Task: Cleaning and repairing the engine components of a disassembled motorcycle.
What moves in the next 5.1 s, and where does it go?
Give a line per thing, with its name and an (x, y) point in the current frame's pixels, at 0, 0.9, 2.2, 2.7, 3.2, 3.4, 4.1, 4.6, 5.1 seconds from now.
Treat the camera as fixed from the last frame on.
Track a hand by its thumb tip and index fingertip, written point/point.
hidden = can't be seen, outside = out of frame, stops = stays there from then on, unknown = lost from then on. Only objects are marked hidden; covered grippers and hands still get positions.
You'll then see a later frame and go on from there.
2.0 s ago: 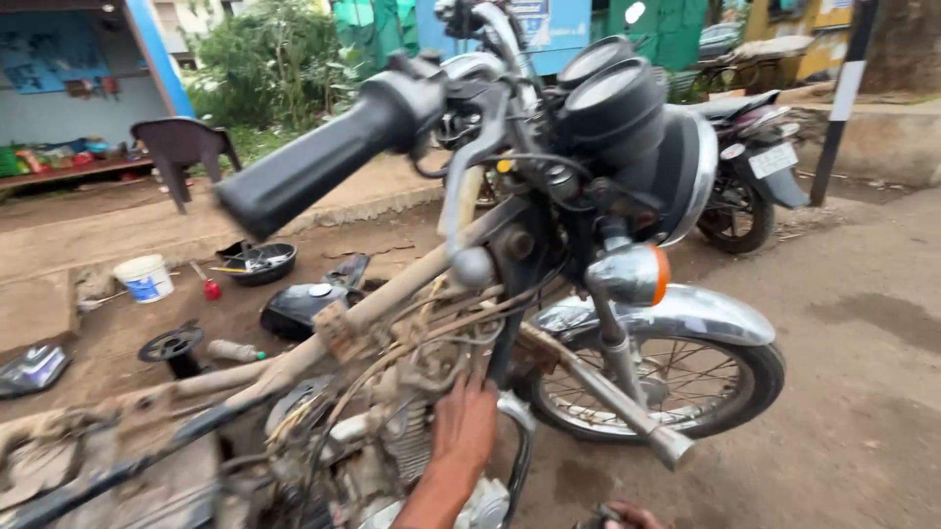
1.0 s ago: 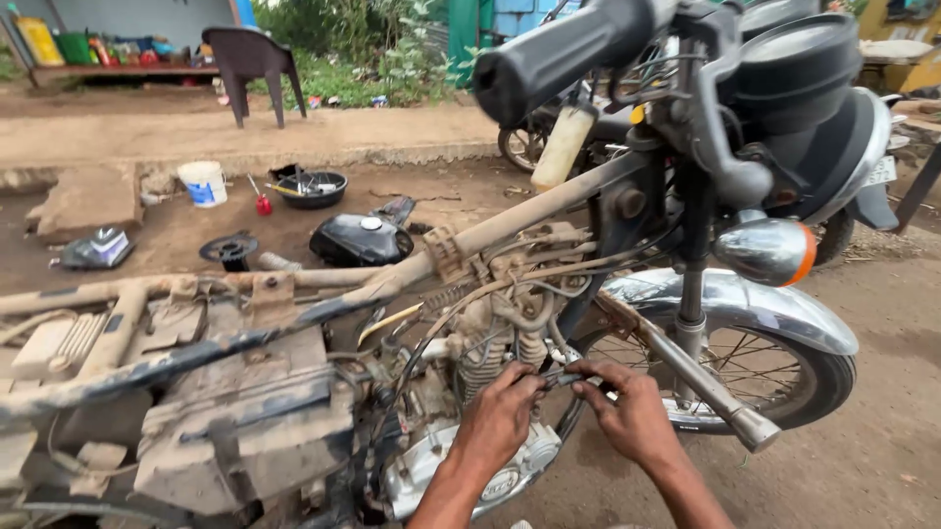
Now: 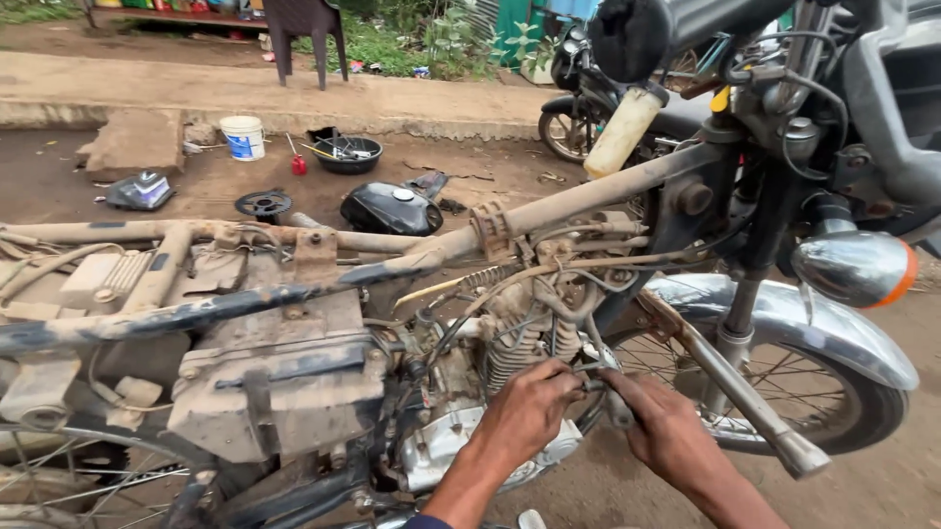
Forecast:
right hand: (625, 413)/(605, 374) (620, 386)/(612, 400) (605, 380)/(617, 393) (607, 382)/(610, 401) (611, 388)/(620, 424) (612, 364)/(616, 358) (604, 372)/(611, 394) (609, 396)/(606, 403) (613, 378)/(608, 388)

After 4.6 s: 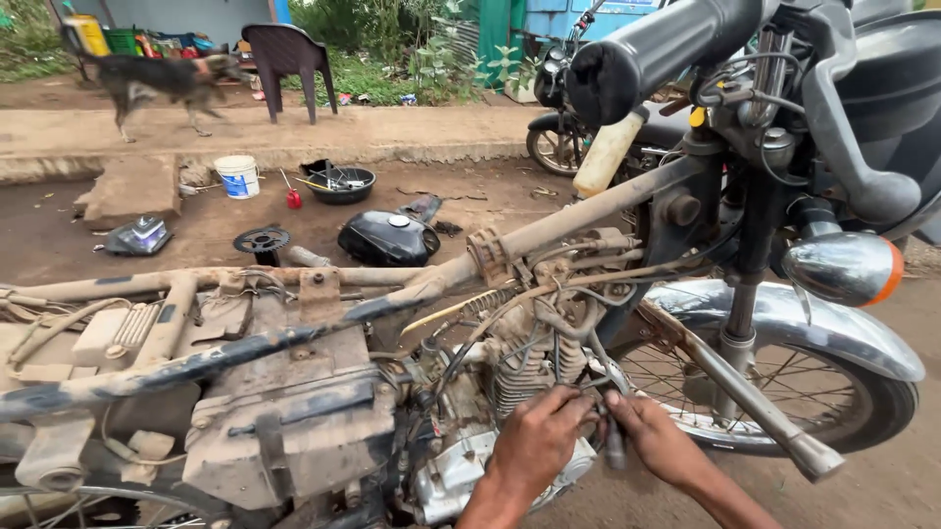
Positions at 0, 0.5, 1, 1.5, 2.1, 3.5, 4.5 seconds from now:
grey ignition cable: (597, 350) (591, 341) (585, 341) (591, 342) (585, 334) hidden hidden
left hand: (578, 415)/(588, 396) (561, 400)/(580, 386) (553, 397)/(569, 381) (542, 402)/(562, 382) (545, 390)/(553, 373) (535, 406)/(533, 400) (452, 377)/(455, 355)
right hand: (609, 406)/(606, 414) (612, 388)/(608, 399) (597, 385)/(596, 364) (578, 400)/(573, 379) (593, 380)/(563, 356) (523, 401)/(526, 363) (508, 390)/(499, 368)

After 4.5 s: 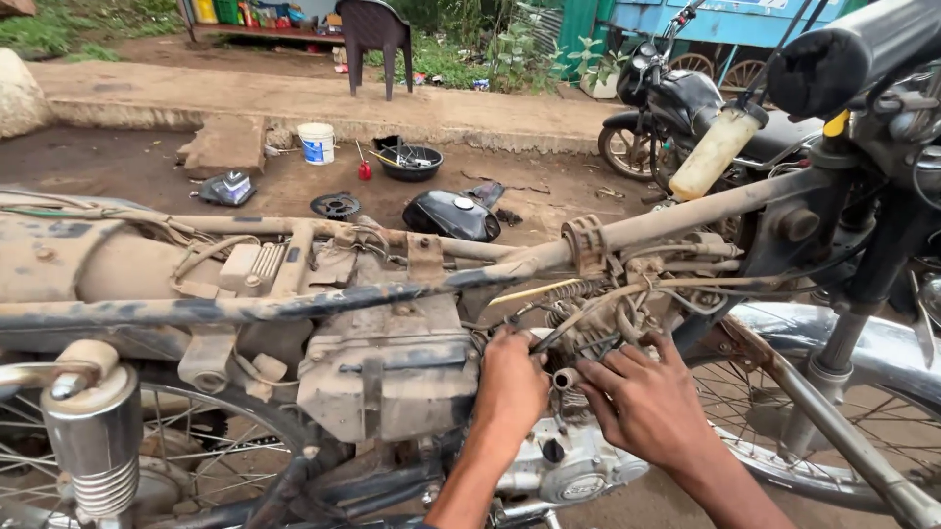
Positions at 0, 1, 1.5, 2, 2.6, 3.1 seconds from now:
left hand: (527, 363)/(531, 343) (406, 349)/(386, 320) (431, 353)/(393, 324) (426, 344)/(394, 321) (412, 361)/(389, 325) (395, 366)/(384, 327)
right hand: (583, 384)/(576, 361) (536, 362)/(548, 355) (536, 360)/(547, 347) (536, 358)/(547, 351) (532, 361)/(533, 343) (528, 354)/(523, 341)

